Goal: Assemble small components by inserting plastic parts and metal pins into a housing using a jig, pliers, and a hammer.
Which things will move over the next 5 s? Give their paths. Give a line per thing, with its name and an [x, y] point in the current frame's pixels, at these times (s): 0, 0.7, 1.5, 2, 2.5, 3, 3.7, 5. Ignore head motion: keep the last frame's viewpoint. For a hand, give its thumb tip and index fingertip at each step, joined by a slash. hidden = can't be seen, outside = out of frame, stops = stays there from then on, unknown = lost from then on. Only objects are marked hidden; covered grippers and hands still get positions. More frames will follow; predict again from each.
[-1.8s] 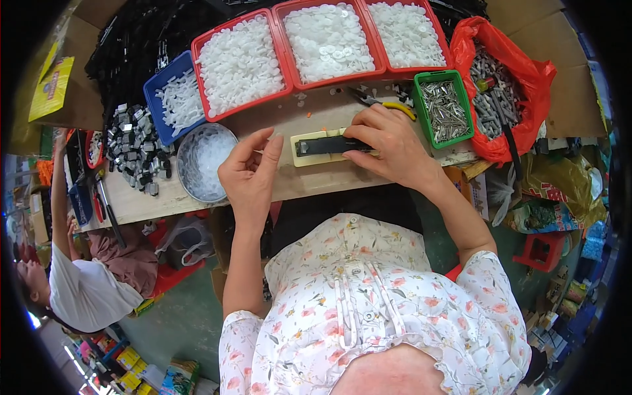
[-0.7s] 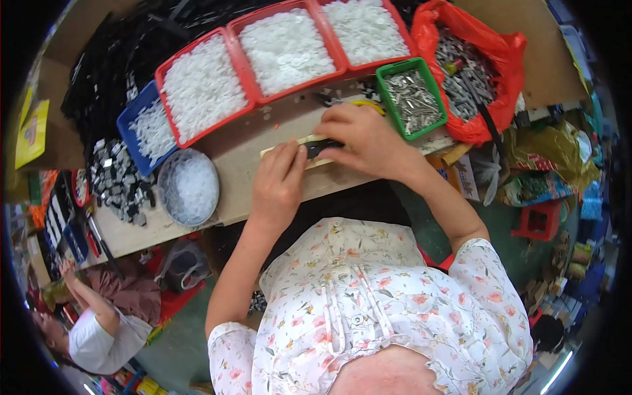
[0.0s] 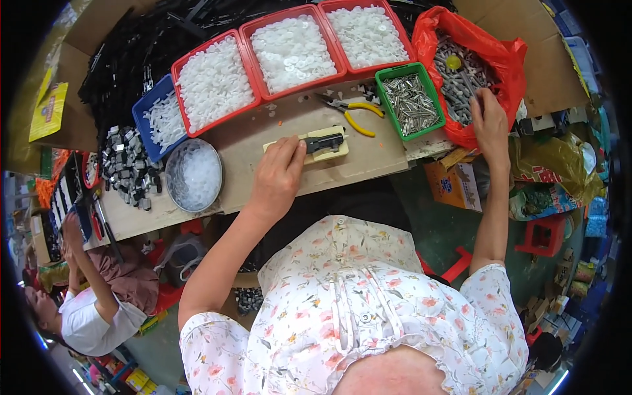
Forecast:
small hammer with yellow tip and black handle: [476, 99] [359, 155] [333, 158] [328, 155] [343, 154] [376, 151] [449, 93] [429, 64]
black plastic housing: [307, 146] [308, 146] [309, 145] [310, 145] [306, 148] [309, 146] [310, 144] [286, 152]
left hand: [297, 163]/[301, 142] [303, 164]/[305, 142] [317, 182]/[316, 157] [321, 183]/[318, 161] [298, 177]/[296, 159] [310, 162]/[306, 149] [311, 156]/[309, 138] [295, 149]/[300, 144]
right hand: [471, 99]/[476, 94] [371, 159]/[371, 147] [345, 156]/[340, 142] [328, 159]/[325, 145] [346, 157]/[342, 142] [378, 152]/[380, 139] [442, 90]/[447, 85] [357, 124]/[360, 112]

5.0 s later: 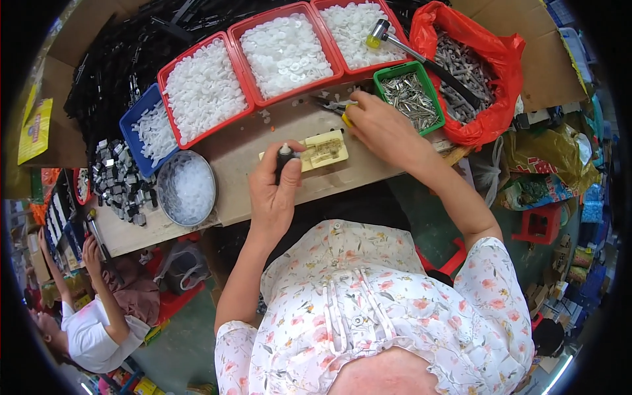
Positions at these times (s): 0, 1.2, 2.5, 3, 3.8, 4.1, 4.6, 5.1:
yellow-handled pliers: [343, 111] [350, 164] [346, 114] [343, 116] [333, 114] stops
black plastic housing: [284, 161] [304, 178] hidden hidden hidden hidden hidden hidden
black plastic housing: hidden hidden hidden hidden [289, 151] [297, 155] [307, 152] [307, 151]
left hand: [295, 159]/[299, 152] [315, 173]/[315, 172] [197, 125]/[196, 119] [174, 44]/[160, 48] [271, 175]/[267, 171] [274, 181]/[277, 170] [150, 225]/[144, 220] [149, 209]/[140, 211]
right hand: [355, 126]/[357, 114] [371, 168]/[361, 163] [364, 126]/[355, 113] [365, 132]/[351, 112] [327, 152]/[307, 137] [330, 162]/[319, 154] [337, 165]/[316, 149] [338, 166]/[318, 148]

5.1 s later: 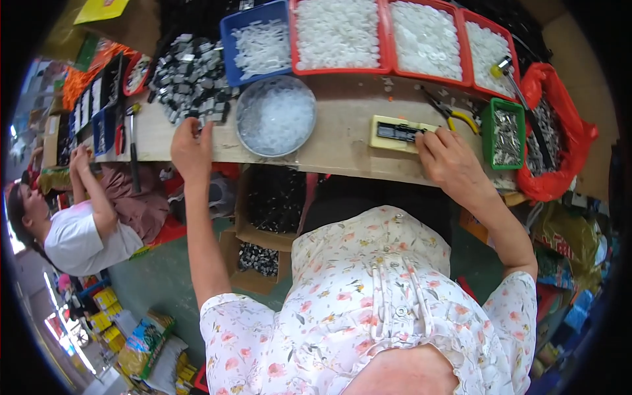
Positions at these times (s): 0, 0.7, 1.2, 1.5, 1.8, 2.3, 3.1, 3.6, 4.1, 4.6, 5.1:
small silver and black motor: hidden [209, 121] [187, 128] [190, 129] [298, 134] [394, 141] [388, 131] [386, 129] [391, 131] stops
left hand: [209, 123]/[198, 120] [192, 123]/[196, 112] [178, 130]/[186, 125] [179, 127]/[184, 119] [286, 131]/[283, 116] [377, 137]/[384, 138] [364, 141]/[364, 127] [379, 144]/[385, 130] [376, 124]/[377, 113] [351, 34]/[351, 31] [411, 104]/[409, 103]
right hand: [433, 161]/[423, 137] [434, 155]/[421, 137] [440, 154]/[424, 135] [436, 151]/[424, 134] [407, 153]/[404, 130] [395, 153]/[398, 128] [395, 141]/[391, 123] [394, 142]/[392, 127] [499, 139]/[502, 130] [509, 141]/[510, 136] [471, 139]/[474, 132]

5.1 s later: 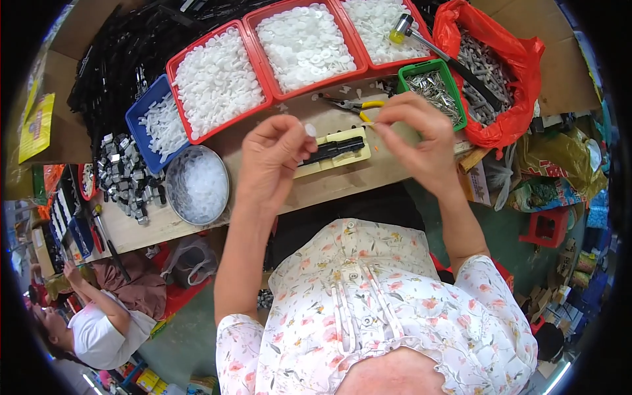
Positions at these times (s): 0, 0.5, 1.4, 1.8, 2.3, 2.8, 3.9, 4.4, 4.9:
small white plastic gear: [310, 130] [334, 149] [331, 152] [321, 155] [306, 154] [310, 154] [310, 154] hidden hidden
small white plastic gear: hidden hidden hidden hidden hidden hidden hidden [347, 97] [334, 121]
thin metal pin: [368, 124] [346, 147] [336, 155] [323, 156] [305, 156] hidden hidden hidden hidden
thin metal pin: hidden hidden hidden hidden hidden hidden [432, 103] [371, 106] [339, 125]
left hand: [297, 128]/[298, 125] [323, 147]/[325, 142] [329, 158]/[328, 136] [322, 165]/[313, 144] [314, 177]/[311, 159] [317, 176]/[313, 160] [306, 53]/[306, 52] [340, 97]/[342, 100] [329, 122]/[330, 124]
right hand: [382, 129]/[381, 121] [358, 150]/[360, 144] [342, 162]/[342, 150] [334, 156]/[332, 149] [322, 151]/[319, 143] [324, 151]/[321, 143] [439, 104]/[441, 97] [383, 107]/[384, 102] [349, 126]/[349, 119]

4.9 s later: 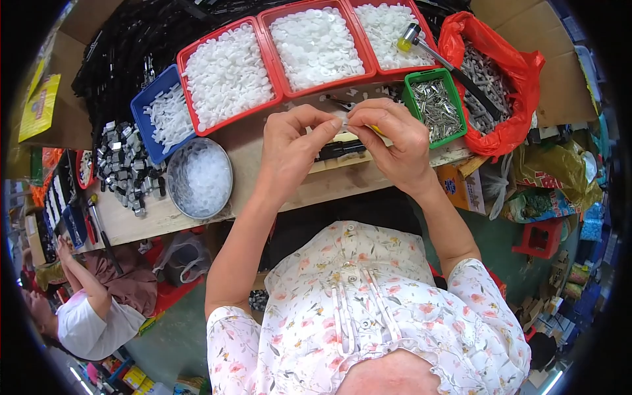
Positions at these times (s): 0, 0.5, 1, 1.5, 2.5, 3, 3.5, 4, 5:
small white plastic gear: [341, 121] [343, 133] [344, 148] [319, 153] [319, 153] [318, 153] [316, 154] hidden hidden
thin metal pin: [346, 125] [347, 136] [345, 149] hidden hidden hidden hidden hidden hidden
left hand: [336, 122]/[336, 125] [334, 126]/[337, 135] [334, 146]/[332, 127] [330, 164]/[323, 136] [321, 175]/[324, 160] [319, 175]/[323, 159] [310, 169]/[313, 154] [350, 103]/[354, 93] [386, 83]/[381, 84]
right hand: [355, 127]/[356, 120] [358, 138]/[357, 126] [351, 142]/[353, 136] [340, 155]/[340, 150] [336, 154]/[331, 143] [338, 158]/[328, 147] [335, 161]/[330, 156] [433, 108]/[436, 100] [404, 104]/[410, 100]

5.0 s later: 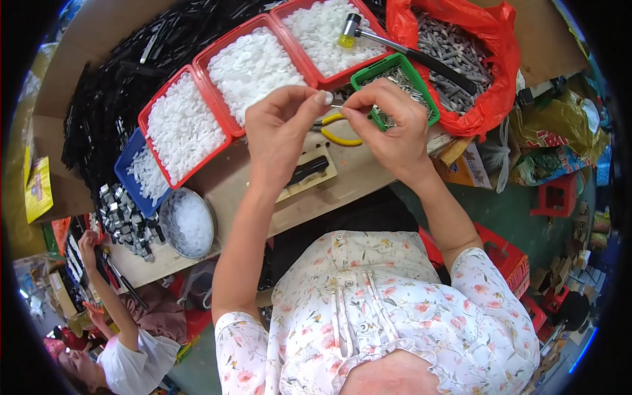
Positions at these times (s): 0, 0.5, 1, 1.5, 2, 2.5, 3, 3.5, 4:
small white plastic gear: [327, 98] [306, 124] [308, 141] [309, 156] [300, 163] [297, 171] [294, 174] stops
thin metal pin: [337, 107] [308, 130] [313, 141] [309, 160] [297, 170] hidden hidden hidden hidden
left hand: [323, 96]/[322, 97] [295, 127]/[295, 124] [293, 141]/[292, 132] [311, 167]/[301, 138] [299, 176]/[291, 153] [282, 182]/[270, 166] [294, 193]/[289, 180] stops
right hand: [350, 112]/[354, 106] [320, 135]/[325, 131] [323, 144]/[319, 132] [320, 157]/[318, 151] [309, 174]/[304, 164] [309, 177]/[299, 169] [307, 177]/[300, 170] [304, 171]/[298, 162] [304, 175]/[299, 168]

